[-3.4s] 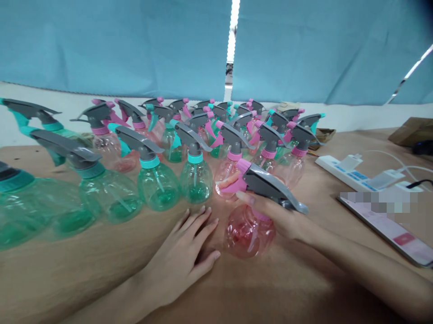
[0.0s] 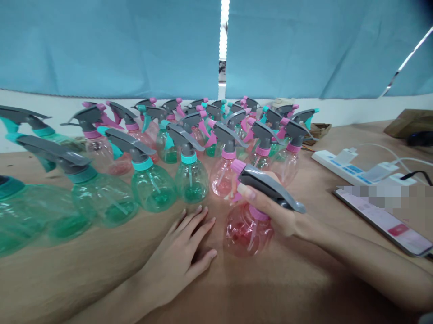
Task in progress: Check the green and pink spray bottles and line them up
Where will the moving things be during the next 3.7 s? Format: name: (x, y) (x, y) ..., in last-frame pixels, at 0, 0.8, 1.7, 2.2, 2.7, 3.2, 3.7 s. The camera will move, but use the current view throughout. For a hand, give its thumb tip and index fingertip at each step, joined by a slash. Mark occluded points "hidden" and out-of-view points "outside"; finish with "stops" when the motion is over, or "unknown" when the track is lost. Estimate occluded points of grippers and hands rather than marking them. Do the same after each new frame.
pink spray bottle: (250, 220) hidden (327, 185) (315, 159) stops
left hand: (214, 251)/(214, 222) (214, 250)/(215, 220) (265, 249)/(263, 222) (298, 236)/(293, 212) (301, 227)/(295, 206) (291, 235)/(286, 211) (134, 297)/(143, 258)

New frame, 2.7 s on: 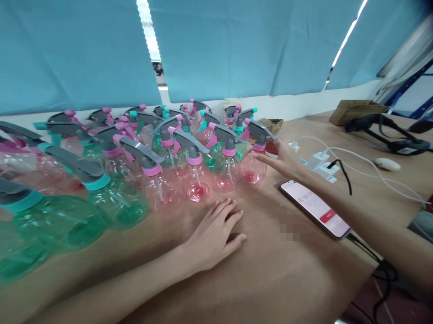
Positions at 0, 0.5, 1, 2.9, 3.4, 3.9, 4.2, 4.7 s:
left hand: (244, 238)/(242, 214) (233, 249)/(232, 222) outside unknown

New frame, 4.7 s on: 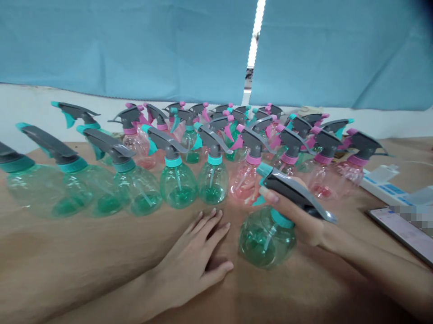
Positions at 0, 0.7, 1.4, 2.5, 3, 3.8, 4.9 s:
green spray bottle: (269, 230) (264, 223) (264, 222) (267, 223) (263, 223) (264, 224) (268, 228)
right hand: (259, 194)/(277, 209) (256, 195)/(239, 192) (258, 198)/(244, 188) (266, 199)/(255, 206) (256, 198)/(241, 193) (251, 201)/(236, 190) (255, 206)/(256, 209)

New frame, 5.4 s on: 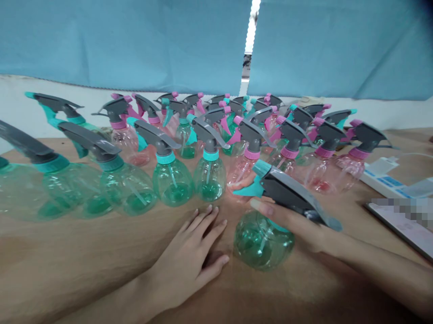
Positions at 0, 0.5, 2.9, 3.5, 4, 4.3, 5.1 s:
right hand: (249, 206)/(237, 213) (249, 204)/(236, 213) (251, 209)/(235, 209) (250, 206)/(236, 204) (250, 207)/(241, 211) (251, 207)/(242, 214) (254, 205)/(242, 208)

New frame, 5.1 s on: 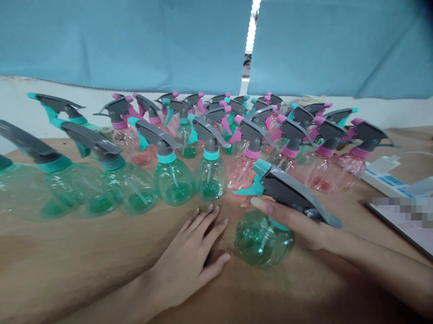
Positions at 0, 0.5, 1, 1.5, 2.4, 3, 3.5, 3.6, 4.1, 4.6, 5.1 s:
green spray bottle: (267, 231) (267, 231) (264, 228) (246, 243) outside outside outside outside outside outside outside
green spray bottle: (28, 186) (28, 186) (28, 186) (28, 186) (28, 186) (28, 186) (22, 204) (21, 203) (13, 213) stops
left hand: (226, 255)/(228, 223) (230, 261)/(230, 213) (250, 262)/(242, 212) (260, 284)/(239, 215) outside outside outside outside outside outside outside
right hand: (254, 204)/(242, 207) (255, 199)/(262, 209) (255, 202)/(249, 193) (229, 218)/(219, 201) unknown

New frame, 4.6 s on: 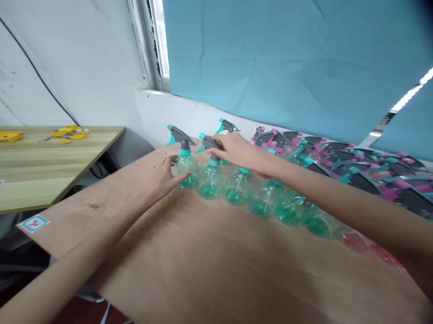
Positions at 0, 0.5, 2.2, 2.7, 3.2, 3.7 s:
green spray bottle: (185, 167) (187, 167) (230, 170) stops
green spray bottle: (211, 176) (212, 176) (419, 315) (430, 304) outside (432, 305)
left hand: (192, 172)/(183, 160) (193, 172)/(183, 159) outside (365, 309)/(348, 257) (358, 298)/(351, 261) (361, 300)/(357, 264)
right hand: (209, 150)/(214, 152) (209, 150)/(211, 151) outside outside outside outside/(416, 248)

